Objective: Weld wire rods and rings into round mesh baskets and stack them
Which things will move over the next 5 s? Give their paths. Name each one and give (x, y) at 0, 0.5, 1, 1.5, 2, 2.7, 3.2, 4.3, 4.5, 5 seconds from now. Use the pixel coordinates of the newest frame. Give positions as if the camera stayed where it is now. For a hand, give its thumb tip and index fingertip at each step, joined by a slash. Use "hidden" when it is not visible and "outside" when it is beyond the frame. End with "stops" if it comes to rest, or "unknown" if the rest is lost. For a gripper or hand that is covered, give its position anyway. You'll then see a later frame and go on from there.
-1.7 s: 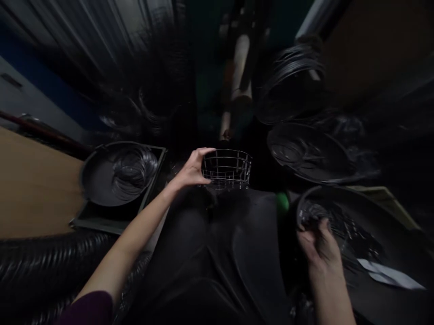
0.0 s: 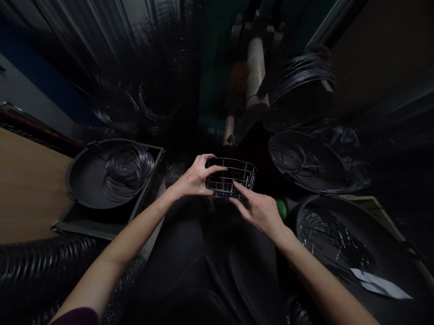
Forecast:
round wire mesh basket: (231, 178) (233, 183) (235, 191) (236, 189) (230, 178) (231, 160) (229, 159) (222, 156) (220, 168) (227, 169)
short wire rods: (233, 188) (233, 195) (267, 218) (264, 216) (229, 186) (233, 158) (245, 156) (255, 222) (237, 188) (226, 173)
left hand: (212, 190)/(226, 168) (214, 196)/(228, 175) (218, 205)/(233, 184) (217, 201)/(233, 182) (212, 192)/(224, 168) (215, 169)/(227, 146) (216, 163)/(226, 140) (208, 164)/(199, 131) (207, 178)/(211, 149) (217, 180)/(222, 159)
right hand: (232, 197)/(231, 182) (236, 202)/(230, 195) (273, 227)/(270, 220) (264, 232)/(261, 222) (235, 194)/(228, 187) (236, 167)/(230, 163) (243, 160)/(241, 159) (257, 222)/(252, 220) (239, 195)/(236, 187) (232, 183)/(225, 174)

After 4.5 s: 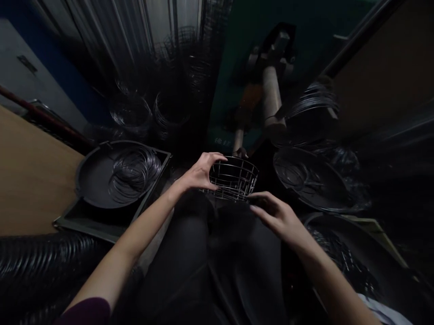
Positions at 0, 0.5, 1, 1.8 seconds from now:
round wire mesh basket: (233, 178) (238, 179) (241, 172) (236, 169)
short wire rods: (249, 199) (237, 183) (242, 172) (250, 166)
left hand: (218, 187)/(226, 160) (228, 189)/(234, 170) (234, 180)/(241, 159) (235, 168)/(240, 148)
right hand: (251, 206)/(247, 197) (242, 193)/(235, 184) (246, 180)/(240, 173) (250, 168)/(251, 167)

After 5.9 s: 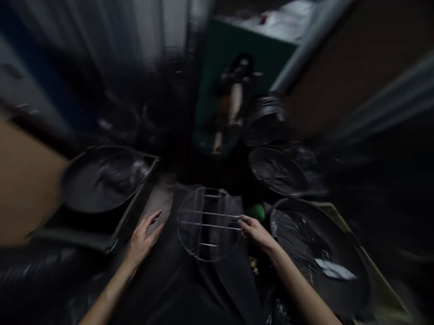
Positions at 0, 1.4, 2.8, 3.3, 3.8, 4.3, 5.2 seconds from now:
round wire mesh basket: (210, 224) (217, 213) (218, 214) (218, 214) (218, 214) (215, 215) (221, 219)
thin wire ring: hidden hidden hidden (125, 177) (104, 174) (215, 208) (219, 216)
left hand: (159, 226)/(159, 213) (196, 189)/(198, 182) (143, 183)/(138, 180) (136, 186)/(133, 186) (83, 170)/(82, 168) (197, 181)/(200, 181) (203, 190)/(207, 187)
right hand: (238, 220)/(236, 218) (235, 190)/(231, 187) unknown

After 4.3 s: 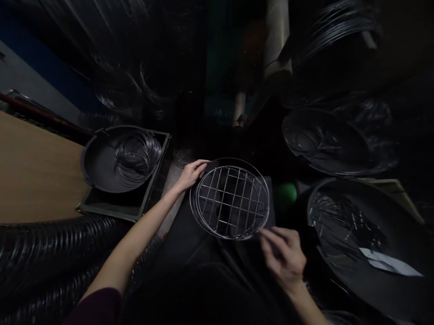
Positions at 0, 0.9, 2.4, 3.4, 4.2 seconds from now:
round wire mesh basket: (231, 200) (238, 202) (236, 198) (223, 193) hidden
left hand: (207, 165)/(211, 163) (215, 174)/(220, 169) (220, 173)/(224, 166) (216, 170)/(216, 163) unknown
right hand: (262, 235)/(258, 227) (258, 226)/(261, 219) (264, 217)/(270, 206) (233, 232)/(257, 214) (324, 223)/(327, 222)

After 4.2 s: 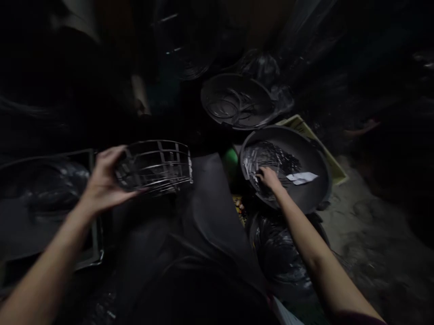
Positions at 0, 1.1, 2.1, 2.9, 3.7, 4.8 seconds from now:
round wire mesh basket: hidden (149, 149) (144, 131) (138, 131) (143, 125) (145, 139)
short wire rods: (259, 174) (147, 150) (141, 134) (155, 126) (198, 171) (144, 141)
right hand: (262, 174)/(263, 173) (156, 164)/(145, 155) (153, 144)/(138, 139) (150, 126)/(160, 127) (198, 167)/(196, 172) (154, 150)/(144, 144)

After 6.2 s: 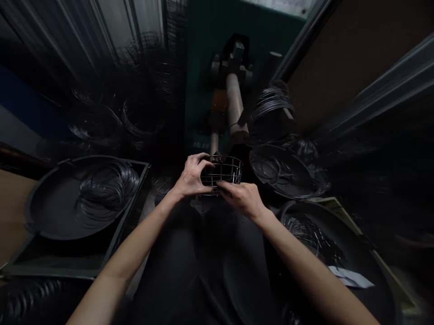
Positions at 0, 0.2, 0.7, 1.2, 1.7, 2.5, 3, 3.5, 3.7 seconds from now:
round wire mesh basket: (219, 175) (221, 175) (222, 179) (221, 177) (219, 177) (215, 163) (216, 158) (213, 162) (213, 162)
short wire rods: (218, 182) (219, 181) (222, 182) (220, 179) (225, 173) hidden hidden hidden hidden
left hand: (212, 186)/(213, 167) (213, 185)/(214, 168) (215, 190)/(215, 171) (214, 186)/(215, 167) (216, 181)/(213, 161) (210, 170)/(205, 138) (202, 176)/(188, 147) (199, 177)/(187, 149) (198, 179)/(187, 151)
right hand: (223, 189)/(218, 183) (223, 189)/(218, 184) (224, 190)/(220, 183) (224, 185)/(219, 180) (227, 181)/(224, 176) (248, 171)/(248, 166) (286, 241)/(289, 243) (302, 234)/(301, 233) (306, 239)/(305, 239)

